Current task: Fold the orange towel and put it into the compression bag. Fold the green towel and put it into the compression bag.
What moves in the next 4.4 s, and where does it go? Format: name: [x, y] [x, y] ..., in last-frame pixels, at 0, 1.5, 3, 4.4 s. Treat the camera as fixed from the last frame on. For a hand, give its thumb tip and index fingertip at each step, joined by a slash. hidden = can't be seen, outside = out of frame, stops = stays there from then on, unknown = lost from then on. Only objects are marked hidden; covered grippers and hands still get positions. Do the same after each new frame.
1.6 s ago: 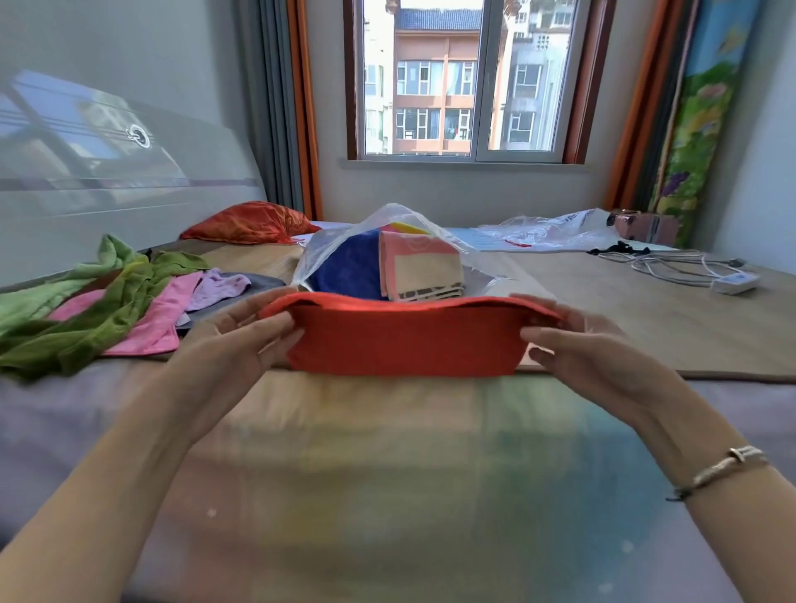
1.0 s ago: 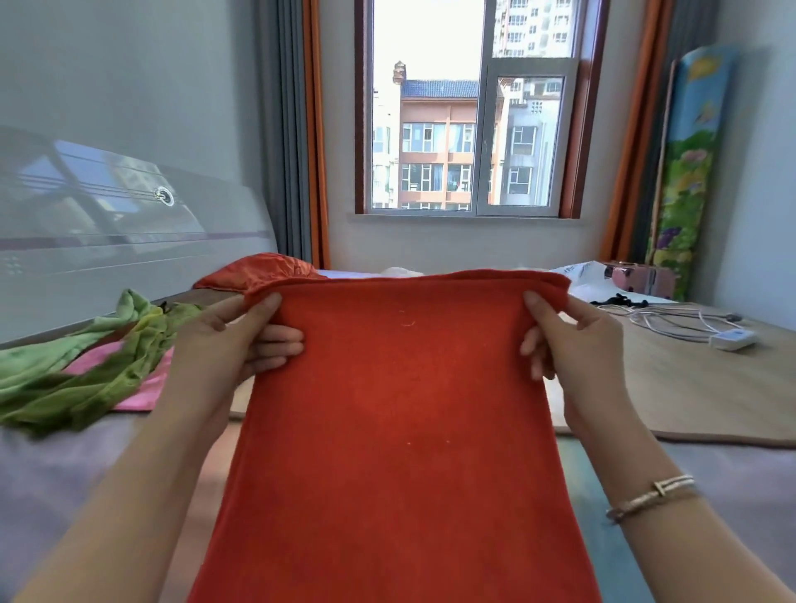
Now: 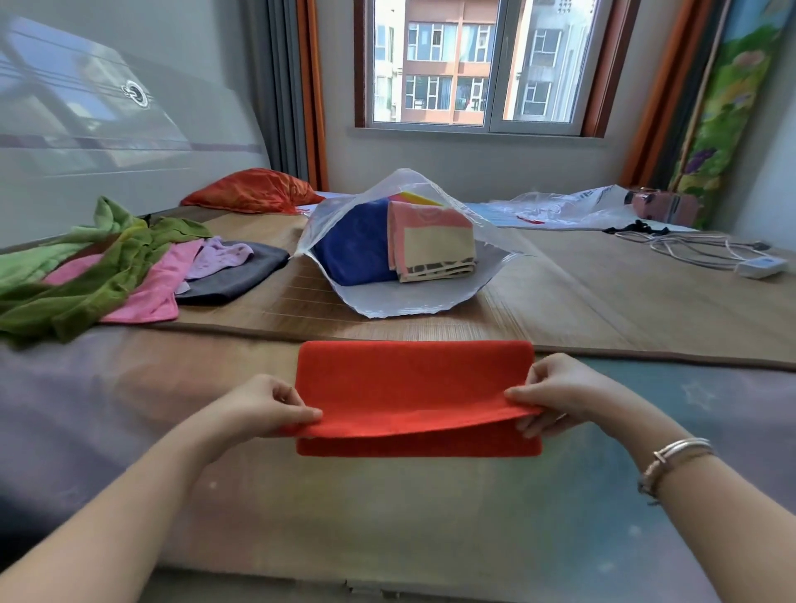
orange towel: [417, 398] [376, 314] [365, 238] [354, 236]
clear plastic compression bag: [404, 249] [404, 249] [372, 228] [392, 230]
left hand: [324, 418]/[303, 421] [341, 294]/[357, 298] [322, 220]/[327, 252] [89, 320]/[99, 312]
right hand: [504, 391]/[525, 395] [420, 290]/[407, 271] [322, 246]/[329, 221] [244, 323]/[247, 303]

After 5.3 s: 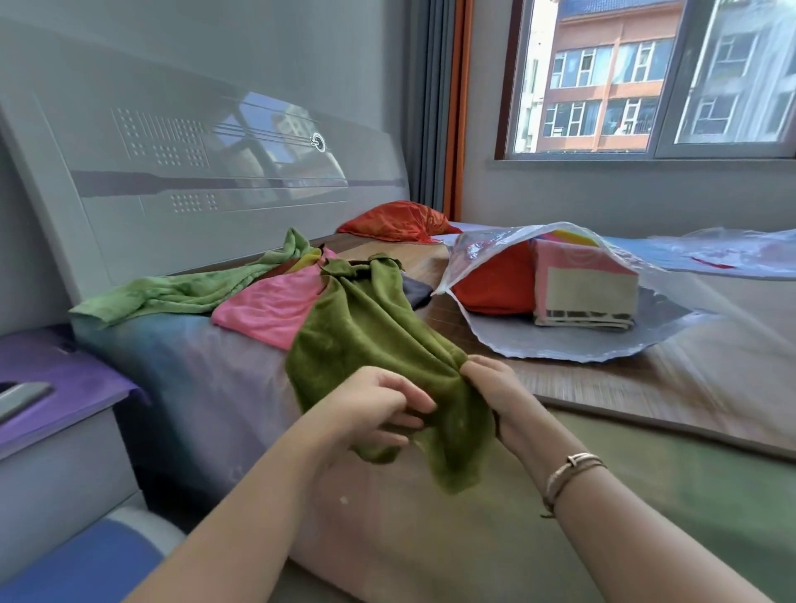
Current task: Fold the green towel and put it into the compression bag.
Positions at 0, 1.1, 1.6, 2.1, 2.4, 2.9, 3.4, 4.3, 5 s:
olive green towel: [386, 361] [399, 406] [446, 386] [573, 386] [618, 456] [578, 449] [576, 490] [572, 497] [581, 491]
left hand: [393, 405]/[433, 410] [333, 331]/[331, 342] [329, 266]/[353, 256] [353, 194]/[368, 184] [433, 238]/[460, 232] [472, 311]/[471, 301] [619, 501]/[632, 490] [731, 542]/[708, 527] [598, 375]/[601, 376]
right hand: [457, 372]/[443, 373] [447, 341]/[444, 348] [634, 264]/[637, 276] outside outside [722, 334]/[718, 312] [785, 533]/outside [727, 587]/[729, 584] [711, 446]/[668, 416]

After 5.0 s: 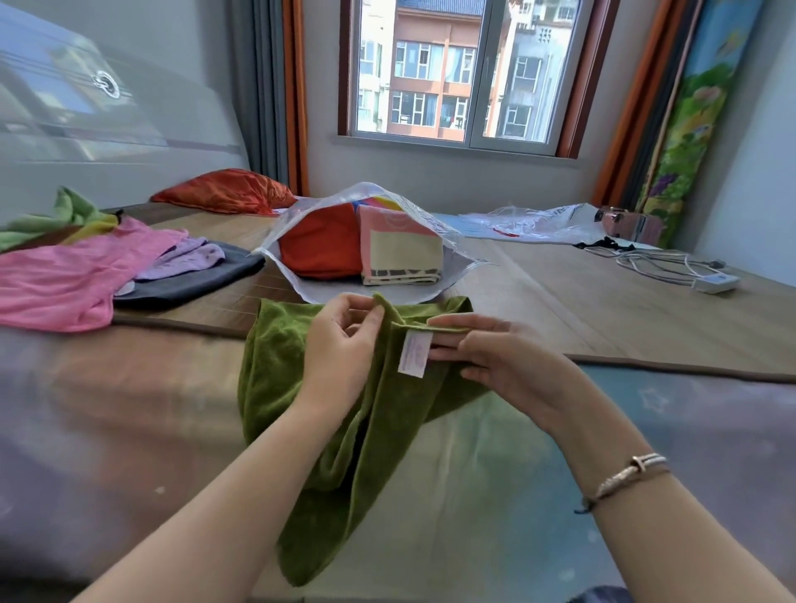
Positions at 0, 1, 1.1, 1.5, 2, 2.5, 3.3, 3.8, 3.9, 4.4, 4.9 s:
olive green towel: [367, 404] [352, 407] [353, 408] [361, 390] [363, 375] [375, 360] [396, 371] [387, 373] [387, 385] [388, 392] [386, 399]
left hand: [381, 306]/[384, 307] [407, 337]/[401, 323] [410, 349]/[396, 329] [376, 381]/[394, 382] [347, 388]/[332, 394] [256, 324]/[256, 327] [247, 210]/[250, 204] [283, 258]/[278, 259] [284, 277]/[278, 274] [265, 339]/[249, 330] [278, 467]/[261, 445]
right hand: [453, 347]/[426, 330] [418, 327]/[427, 317] [421, 324]/[419, 305] [458, 299]/[449, 293] [484, 289]/[486, 290] [529, 278]/[531, 277] [557, 209]/[558, 213] [486, 262]/[487, 265] [480, 277]/[479, 278] [494, 336]/[497, 330] [501, 484]/[513, 474]

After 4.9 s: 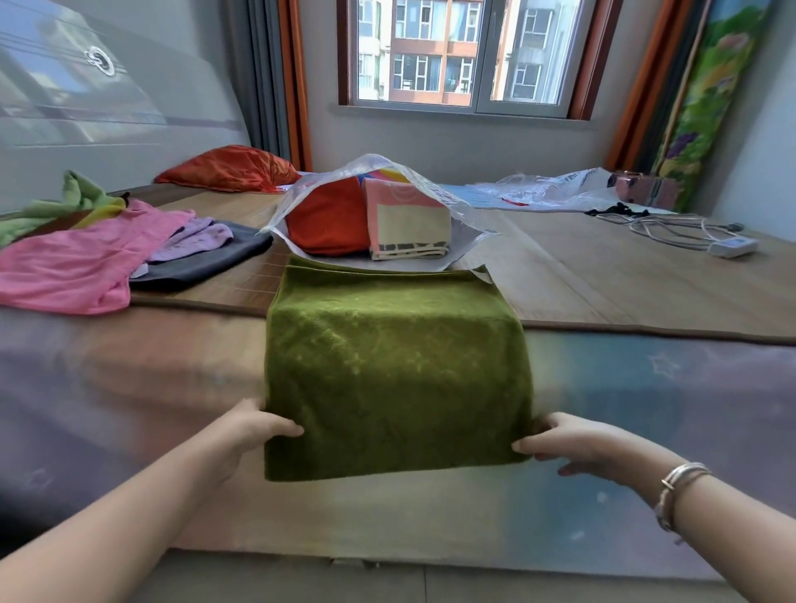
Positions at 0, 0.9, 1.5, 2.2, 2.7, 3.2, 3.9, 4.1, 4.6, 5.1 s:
olive green towel: [398, 370] [397, 328] [388, 306] [393, 302] [386, 328] [339, 310] [369, 267] [361, 228] [335, 230] [339, 210]
left hand: [297, 436]/[280, 416] [248, 336]/[283, 302] [295, 257]/[286, 267] [296, 309]/[258, 317] [313, 290]/[317, 296] [318, 244]/[349, 256] [321, 238]/[333, 241] [297, 225]/[277, 221] [290, 193]/[288, 207] [286, 193]/[288, 221]
right hand: [511, 447]/[522, 438] [535, 349]/[510, 316] [471, 266]/[479, 270] [485, 290]/[490, 299] [439, 260]/[440, 264] [314, 261]/[309, 261] [389, 257]/[387, 254] [370, 203]/[371, 169] [349, 186]/[349, 167] [307, 241]/[298, 209]

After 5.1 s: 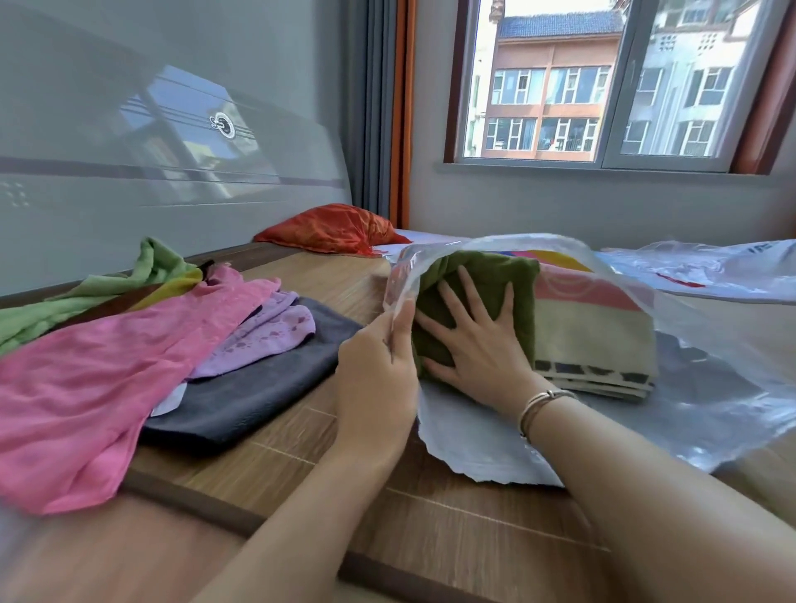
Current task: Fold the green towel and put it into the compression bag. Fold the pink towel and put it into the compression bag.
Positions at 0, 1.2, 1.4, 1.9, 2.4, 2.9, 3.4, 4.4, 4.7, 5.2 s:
olive green towel: [475, 313] [476, 335] stops
pink towel: [114, 379] [114, 379] [102, 370] [228, 539] outside [318, 593] [345, 597] outside outside outside
left hand: [406, 301]/[406, 356] [110, 478]/[129, 441] [87, 479]/[114, 446] outside outside [194, 541]/[194, 541] [171, 547]/[198, 528] [365, 584]/[411, 559] [425, 477]/[420, 418] outside
right hand: [419, 357]/[410, 305] [280, 485]/[286, 445] [287, 484]/[278, 461] [379, 495]/outside outside outside [434, 537]/[405, 556] unknown

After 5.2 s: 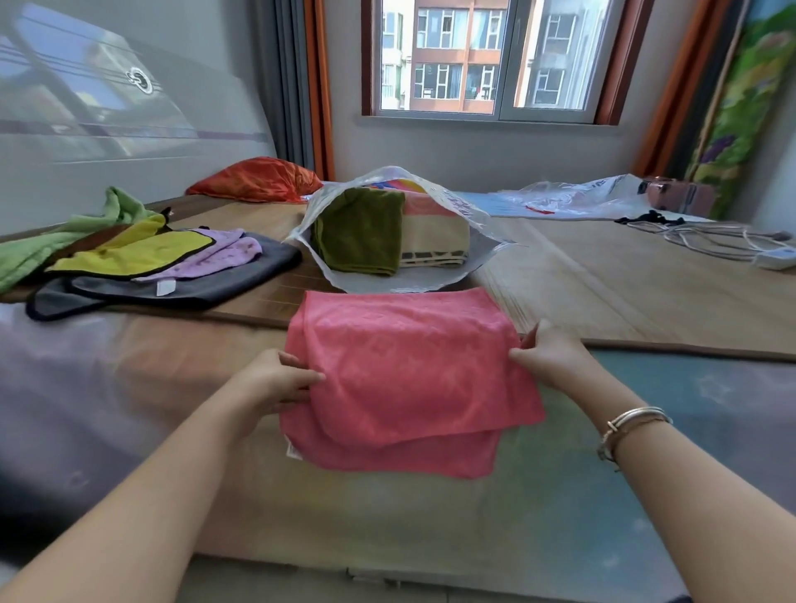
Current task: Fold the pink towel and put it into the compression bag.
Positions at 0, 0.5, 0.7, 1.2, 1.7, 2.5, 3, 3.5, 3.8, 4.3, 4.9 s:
pink towel: [404, 377] [398, 380] [395, 382] [394, 390] [398, 346] [401, 341] [399, 315] [433, 312] [432, 315] [420, 344] [416, 348]
left hand: [327, 378]/[313, 370] [303, 416]/[295, 417] [310, 424]/[295, 427] [310, 445]/[311, 442] [292, 343]/[312, 348] [295, 306]/[293, 309] [263, 285]/[293, 262] [277, 159]/[276, 159] [317, 177]/[322, 181] [304, 326]/[322, 321] [321, 321]/[308, 349]
right hand: [511, 354]/[523, 352] [494, 430]/[491, 431] [487, 463]/[487, 463] [488, 477]/[482, 480] [515, 336]/[511, 331] [495, 323]/[486, 300] [529, 273]/[513, 267] [601, 146]/[593, 139] [532, 174]/[527, 187] [521, 311]/[513, 310] [514, 331]/[525, 361]

